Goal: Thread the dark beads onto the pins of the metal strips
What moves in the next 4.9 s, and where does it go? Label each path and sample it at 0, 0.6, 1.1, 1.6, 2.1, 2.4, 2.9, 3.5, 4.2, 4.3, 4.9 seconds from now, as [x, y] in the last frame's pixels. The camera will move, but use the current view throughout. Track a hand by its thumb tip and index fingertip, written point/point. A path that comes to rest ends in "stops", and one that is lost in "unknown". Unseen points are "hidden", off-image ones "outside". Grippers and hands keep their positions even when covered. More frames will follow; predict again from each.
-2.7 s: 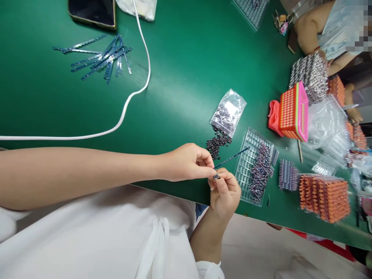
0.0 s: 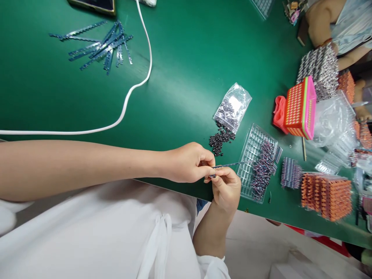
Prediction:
thin blue metal strip: [229, 164] [232, 159] [237, 157] [233, 163] [234, 173] [233, 160] [235, 134] [235, 135] [238, 144] [238, 145] [240, 154]
small beaded wire pin: [213, 176] [215, 171] [218, 165] [216, 170] [217, 178] [238, 172] [275, 173] hidden hidden hidden hidden
left hand: [213, 172]/[209, 180] [216, 170]/[211, 175] [216, 165]/[216, 165] [214, 165]/[210, 170] [215, 177]/[209, 181] [219, 168]/[211, 172] [220, 151]/[215, 152] [219, 150]/[214, 152] [219, 151]/[214, 153] [218, 151]/[214, 152] [222, 164]/[219, 165]
right hand: [214, 176]/[216, 175] [216, 172]/[217, 170] [221, 168]/[220, 167] [219, 172]/[218, 171] [220, 180]/[217, 178] [250, 183]/[247, 180] [275, 178]/[276, 175] [221, 163]/[218, 158] [219, 161]/[216, 155] [220, 159]/[216, 155] [222, 168]/[222, 166]

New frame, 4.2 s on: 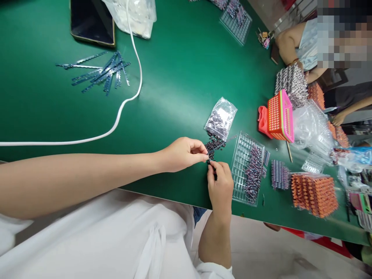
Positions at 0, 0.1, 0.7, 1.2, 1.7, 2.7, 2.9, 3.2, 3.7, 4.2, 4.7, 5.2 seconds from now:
thin blue metal strip: [226, 151] [226, 152] [229, 159] [226, 165] [227, 172] [229, 159] [230, 160] [231, 161] [227, 157] [227, 156] [227, 157] [226, 160]
small beaded wire pin: hidden hidden [213, 170] [214, 173] [214, 176] [213, 173] [213, 173] [213, 173] [212, 176] [212, 175] [211, 175] [209, 177]
left hand: [210, 158]/[206, 160] [209, 158]/[206, 160] [213, 170]/[211, 171] [214, 174]/[212, 176] [213, 176]/[214, 178] [213, 169]/[210, 172] [212, 169]/[209, 172] [211, 169]/[208, 173] [210, 172]/[206, 175] stops
right hand: [212, 167]/[209, 162] [212, 166]/[208, 163] [214, 174]/[214, 172] [217, 173]/[220, 172] [218, 175]/[220, 174] [214, 176]/[214, 177] [214, 175]/[213, 177] [213, 176]/[214, 177] [213, 178]/[212, 178] [214, 177]/[213, 178] [212, 177]/[212, 177] [209, 177]/[211, 175]

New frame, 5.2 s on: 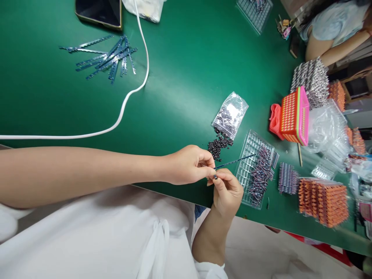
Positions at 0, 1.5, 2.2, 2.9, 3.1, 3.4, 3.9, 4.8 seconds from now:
thin blue metal strip: [235, 161] [230, 167] [234, 151] [231, 158] [234, 158] [231, 152] hidden hidden
small beaded wire pin: [215, 177] [212, 176] [219, 174] [220, 173] [219, 171] [218, 170] [212, 166] [214, 168]
left hand: [216, 174]/[209, 177] [213, 174]/[206, 177] [220, 171]/[216, 171] [220, 174]/[216, 172] [219, 174]/[218, 169] [218, 167]/[215, 167] [212, 161]/[205, 164] [215, 164]/[209, 167]
right hand: [215, 177]/[217, 176] [212, 177]/[214, 176] [224, 177]/[219, 174] [221, 175]/[219, 173] [221, 174]/[220, 172] [219, 173]/[217, 172] [213, 172]/[212, 171] [215, 175]/[214, 174]

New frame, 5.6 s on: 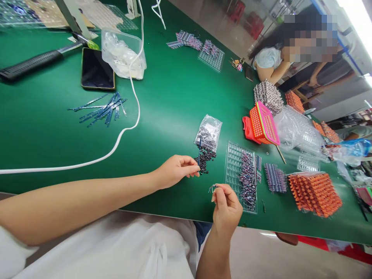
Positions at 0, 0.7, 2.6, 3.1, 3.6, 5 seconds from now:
small beaded wire pin: [214, 186] [259, 186] hidden hidden hidden hidden
comb-like strip of beaded pins: hidden hidden [289, 184] [273, 177] hidden [182, 185]
comb-like strip of beaded pins: hidden hidden [298, 187] [280, 180] hidden [196, 190]
right hand: [219, 188]/[216, 187] [262, 190]/[259, 188] [274, 202]/[269, 199] [275, 172]/[274, 164] unknown

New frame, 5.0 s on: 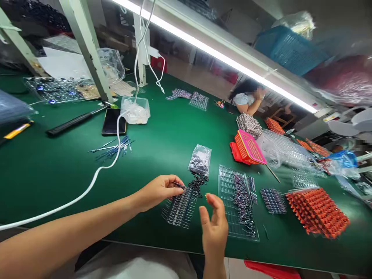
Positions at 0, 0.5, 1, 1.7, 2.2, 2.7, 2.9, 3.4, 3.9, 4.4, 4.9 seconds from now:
comb-like strip of beaded pins: [176, 205] [182, 208] [179, 208] [177, 208] [181, 199] [187, 194] [187, 195] [187, 195] [191, 184] stops
comb-like strip of beaded pins: [187, 208] [190, 209] [187, 208] [185, 209] [188, 200] [193, 196] [194, 197] [194, 196] [197, 185] stops
left hand: [186, 191]/[184, 189] [195, 195]/[192, 194] [191, 195]/[190, 195] [190, 196]/[190, 196] [190, 188]/[190, 186] [191, 199]/[190, 197] [191, 199]/[189, 198] [191, 198]/[190, 197] [190, 195]/[191, 191] [190, 198]/[190, 198] [190, 196]/[189, 195]
right hand: [201, 210]/[206, 197] [199, 198]/[198, 197] [198, 197]/[195, 198] [197, 197]/[194, 197] [196, 199]/[196, 196] [200, 196]/[197, 195] [200, 197]/[196, 196] [200, 195]/[195, 194] [199, 196]/[197, 197] stops

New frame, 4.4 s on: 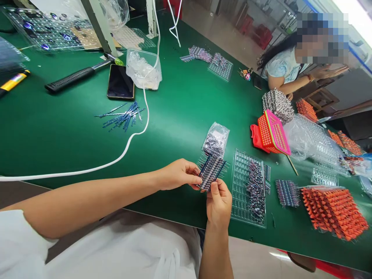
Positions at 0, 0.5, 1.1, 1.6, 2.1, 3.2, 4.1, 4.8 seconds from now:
comb-like strip of beaded pins: [208, 170] [208, 169] [194, 143] [183, 140] stops
comb-like strip of beaded pins: [216, 174] [216, 173] [217, 173] [214, 173] [211, 174] [205, 189] [199, 192] [193, 191]
left hand: [207, 184]/[205, 183] [207, 182]/[204, 179] [191, 152]/[189, 148] [188, 147]/[187, 139] [205, 171]/[206, 171] [203, 179]/[203, 173] [206, 184]/[205, 178] [204, 180]/[201, 181]
right hand: [214, 182]/[209, 181] [215, 181]/[211, 182] [217, 182]/[214, 182] [216, 181]/[212, 182] [214, 182]/[211, 183] [205, 191]/[196, 190] [204, 195]/[204, 195] [216, 185]/[214, 176]

